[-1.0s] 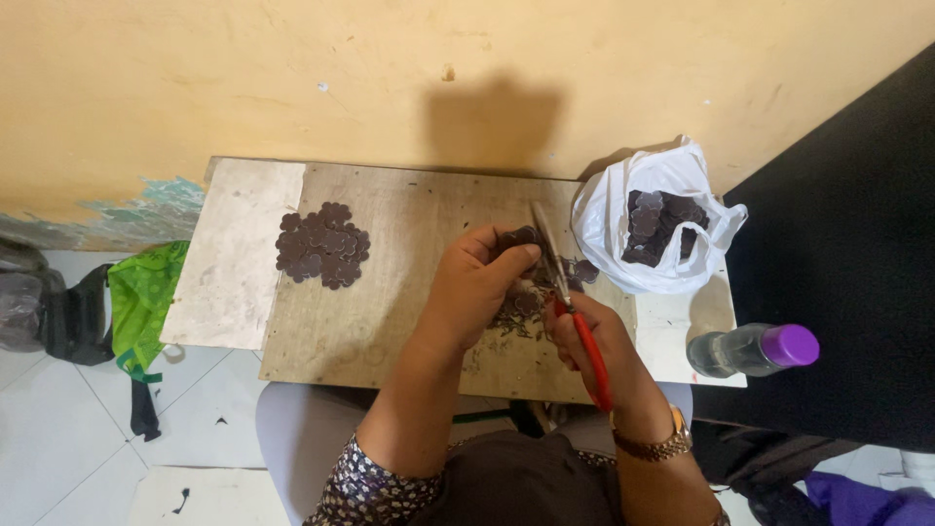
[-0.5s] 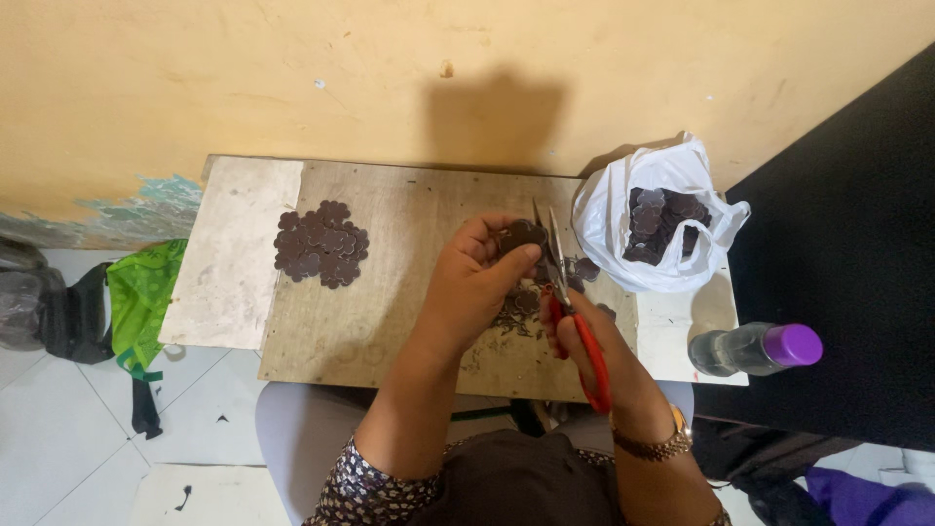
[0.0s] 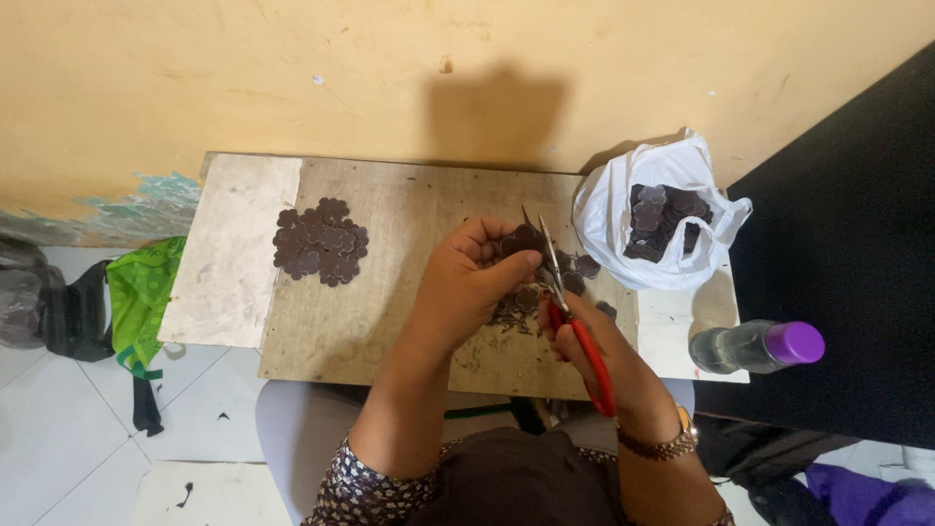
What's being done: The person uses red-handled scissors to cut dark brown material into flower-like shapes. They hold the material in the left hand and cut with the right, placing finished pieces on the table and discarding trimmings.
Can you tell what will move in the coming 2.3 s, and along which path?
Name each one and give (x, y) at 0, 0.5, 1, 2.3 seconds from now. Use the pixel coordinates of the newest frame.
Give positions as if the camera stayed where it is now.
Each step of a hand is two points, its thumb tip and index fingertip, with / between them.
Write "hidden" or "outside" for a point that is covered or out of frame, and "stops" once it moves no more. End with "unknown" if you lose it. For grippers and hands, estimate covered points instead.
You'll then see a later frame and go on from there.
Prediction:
left hand: (530, 256)/(528, 240) (529, 262)/(520, 246) (522, 262)/(516, 243) (535, 272)/(526, 263)

